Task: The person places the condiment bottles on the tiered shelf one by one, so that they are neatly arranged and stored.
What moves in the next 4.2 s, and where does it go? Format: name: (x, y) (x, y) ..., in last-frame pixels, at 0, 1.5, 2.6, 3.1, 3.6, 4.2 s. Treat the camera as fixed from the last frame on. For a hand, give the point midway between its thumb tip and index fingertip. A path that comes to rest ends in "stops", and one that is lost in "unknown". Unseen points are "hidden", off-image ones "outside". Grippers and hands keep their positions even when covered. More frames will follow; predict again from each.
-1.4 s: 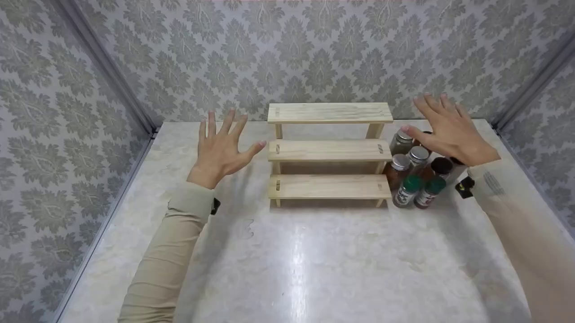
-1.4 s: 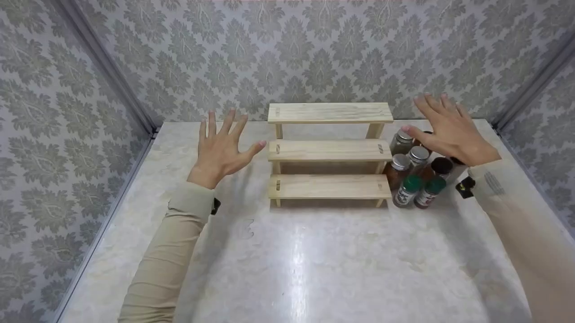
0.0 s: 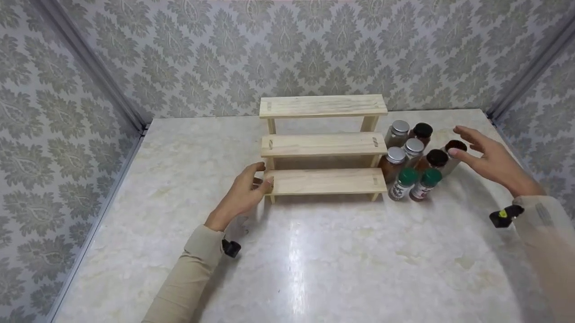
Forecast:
black-capped jar of gray-green spice: (451, 157) (462, 136) (391, 81) (344, 71) (300, 78) (282, 87)
left hand: (263, 169) (262, 179) stops
right hand: (447, 136) (463, 121) (386, 63) (339, 53) (290, 60) (271, 70)

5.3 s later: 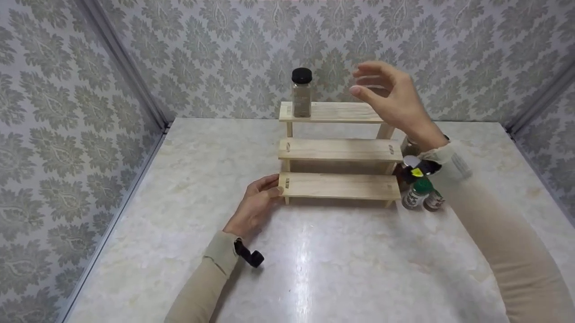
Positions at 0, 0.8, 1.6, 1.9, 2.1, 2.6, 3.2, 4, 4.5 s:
green-capped bottle of red spice: (436, 199) (436, 199) (436, 199) (440, 196) (440, 196) (450, 182) (450, 138) (389, 93) (353, 81)
right hand: (348, 80) (433, 137) (442, 180) (439, 186) (438, 187) (449, 170) (449, 124) (387, 76) (348, 64)

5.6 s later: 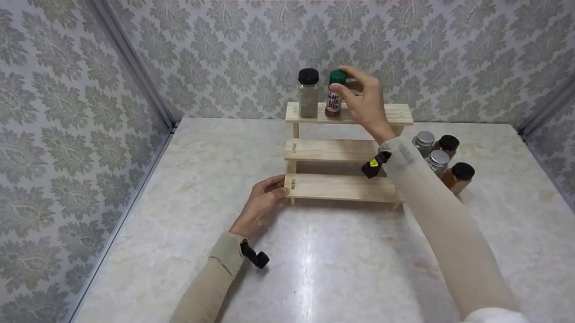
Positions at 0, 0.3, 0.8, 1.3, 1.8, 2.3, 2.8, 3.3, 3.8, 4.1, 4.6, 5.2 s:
black-capped jar of orange spice: (456, 179) (456, 179) (456, 179) (456, 179) (456, 179) (456, 179) (456, 179) (458, 183) (457, 182) (464, 174) (473, 157) (444, 130)
right hand: (329, 76) (330, 77) (339, 74) (387, 78) (439, 108) (455, 138) (456, 165) (454, 169) (455, 168) (465, 160) (475, 140) (447, 111)

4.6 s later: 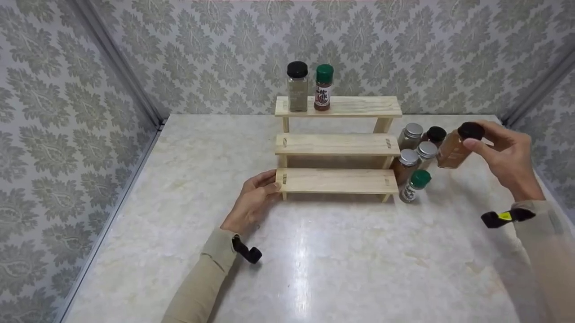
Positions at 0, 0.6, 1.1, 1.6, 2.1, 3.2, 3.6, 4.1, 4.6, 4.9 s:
black-capped jar of orange spice: (459, 145) (432, 120) (403, 99) (375, 89) (359, 87) stops
right hand: (461, 131) (435, 102) (402, 81) (371, 71) (353, 69) (366, 70) (388, 89) (407, 133) (412, 169) (410, 176)

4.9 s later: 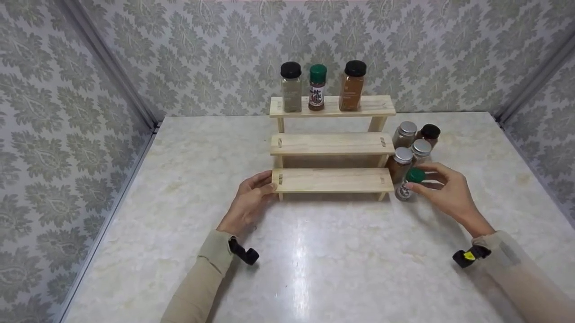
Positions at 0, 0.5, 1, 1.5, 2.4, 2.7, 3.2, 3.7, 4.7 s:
green-capped bottle of gray spice: (410, 184) (410, 183) (423, 160) (424, 132) (395, 94) (382, 87) stops
right hand: (405, 174) (406, 174) (423, 149) (425, 121) (393, 79) (379, 72) (374, 68) (377, 68) (404, 96)

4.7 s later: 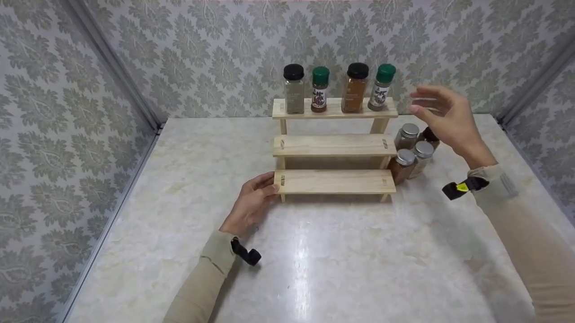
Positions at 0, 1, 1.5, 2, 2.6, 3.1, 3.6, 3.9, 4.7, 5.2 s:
silver-capped jar of pale spice: (420, 160) (420, 160) (419, 159) (419, 160) (425, 150) (432, 128) (402, 115) (376, 110) (320, 111) (299, 120)
right hand: (406, 98) (419, 142) (416, 148) (414, 146) (422, 137) (433, 112) (404, 96) (376, 91) (322, 93) (300, 104)

